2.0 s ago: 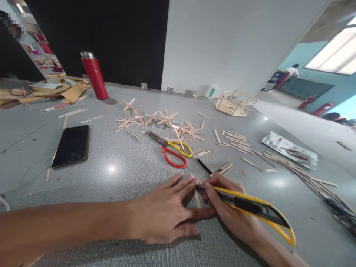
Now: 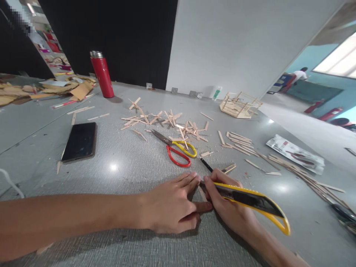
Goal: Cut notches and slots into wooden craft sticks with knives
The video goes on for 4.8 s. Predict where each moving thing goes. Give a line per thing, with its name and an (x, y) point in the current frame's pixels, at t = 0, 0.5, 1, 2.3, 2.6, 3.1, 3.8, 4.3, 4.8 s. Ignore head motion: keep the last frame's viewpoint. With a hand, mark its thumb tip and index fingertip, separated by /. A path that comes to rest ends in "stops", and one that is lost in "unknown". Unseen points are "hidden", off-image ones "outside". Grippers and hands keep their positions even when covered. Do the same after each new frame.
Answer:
yellow utility knife: (245, 198) (248, 199) (249, 201) (243, 185) (240, 177) (227, 170) (260, 170) (251, 172) (248, 172)
notched wooden craft stick: (202, 194) (202, 194) (203, 194) (203, 194) (203, 195) (202, 194) (215, 182) (256, 212) (267, 216)
left hand: (199, 221)/(214, 205) (199, 225)/(212, 203) (197, 223)/(212, 203) (200, 222)/(213, 205) (199, 223)/(214, 204) (198, 221)/(213, 205) (208, 184)/(203, 191) (267, 227)/(225, 203) (266, 216)/(234, 206)
right hand: (205, 177)/(214, 192) (206, 179)/(217, 195) (206, 176)/(217, 194) (212, 175)/(205, 182) (212, 174)/(217, 181) (210, 169)/(217, 176) (232, 165)/(238, 170) (227, 168)/(230, 175) (224, 168)/(227, 176)

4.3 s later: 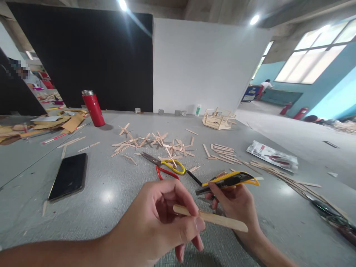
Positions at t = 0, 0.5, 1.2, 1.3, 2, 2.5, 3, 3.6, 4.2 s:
yellow utility knife: (228, 181) (226, 182) (236, 237) (234, 238) (226, 245) (230, 246) (226, 248) (222, 251) (225, 250)
notched wooden craft stick: (211, 218) (219, 220) (188, 232) (187, 234) (185, 234) (183, 231) stops
left hand: (215, 229)/(192, 215) (215, 220)/(199, 216) (182, 222)/(185, 223) (182, 223)/(184, 224) (182, 223)/(180, 223) stops
right hand: (208, 181)/(213, 187) (206, 181)/(211, 188) (200, 218)/(199, 229) (200, 217)/(196, 226) (190, 224)/(188, 229) (187, 226)/(186, 237) (187, 227)/(185, 235) (185, 230)/(186, 240) (183, 229)/(193, 243)

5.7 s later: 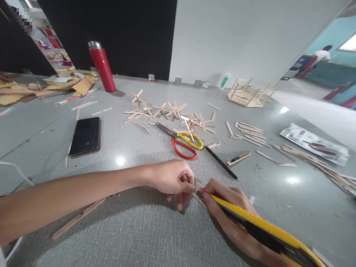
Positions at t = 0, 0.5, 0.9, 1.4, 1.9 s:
yellow utility knife: (257, 226) (261, 227) (311, 211) (270, 194) (270, 196)
notched wooden craft stick: (200, 201) (201, 203) (204, 203) (209, 183) (199, 169)
small slim craft knife: (239, 158) (239, 158) (239, 158) (239, 158) (253, 150)
left hand: (212, 198)/(190, 197) (212, 198)/(190, 196) (206, 198)/(191, 197) (208, 183)/(196, 183) (208, 168)/(201, 175)
right hand: (201, 194)/(209, 208) (205, 197)/(214, 210) (236, 178)/(227, 182) (266, 168)/(246, 159) (259, 159)/(244, 158)

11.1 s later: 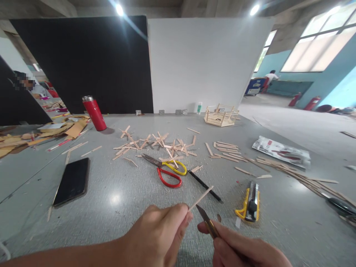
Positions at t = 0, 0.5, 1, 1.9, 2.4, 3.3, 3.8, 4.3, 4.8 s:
notched wooden craft stick: (200, 200) (198, 191) (187, 194) (182, 192) (184, 190) (184, 189) (180, 184) stops
small slim craft knife: hidden hidden (199, 214) (192, 210) (193, 208) (193, 207) (189, 198) (190, 196) (193, 201)
left hand: (184, 215)/(188, 230) (191, 209)/(188, 228) (190, 210)/(189, 181) (188, 204)/(184, 179) (190, 204)/(186, 177) (190, 205)/(185, 176) (188, 198)/(177, 171) (187, 199)/(179, 170) (185, 193)/(184, 176)

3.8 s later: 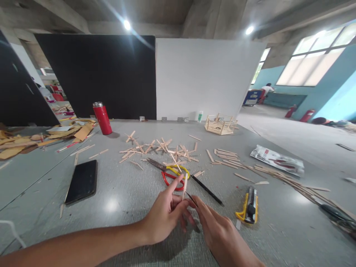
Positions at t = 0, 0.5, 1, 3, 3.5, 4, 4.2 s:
notched wooden craft stick: (185, 187) (185, 187) (184, 185) (190, 199) (190, 202) (190, 208) (188, 207)
small slim craft knife: (193, 200) (193, 199) (197, 203) hidden hidden (198, 217) (195, 214)
left hand: (193, 199)/(182, 175) (193, 199)/(184, 174) (191, 194)/(188, 180) (190, 210)/(191, 229) (185, 208)/(183, 227) (186, 216)/(180, 228) (186, 212)/(180, 226)
right hand: (208, 218)/(190, 197) (209, 215)/(191, 194) (203, 211)/(195, 191) unknown

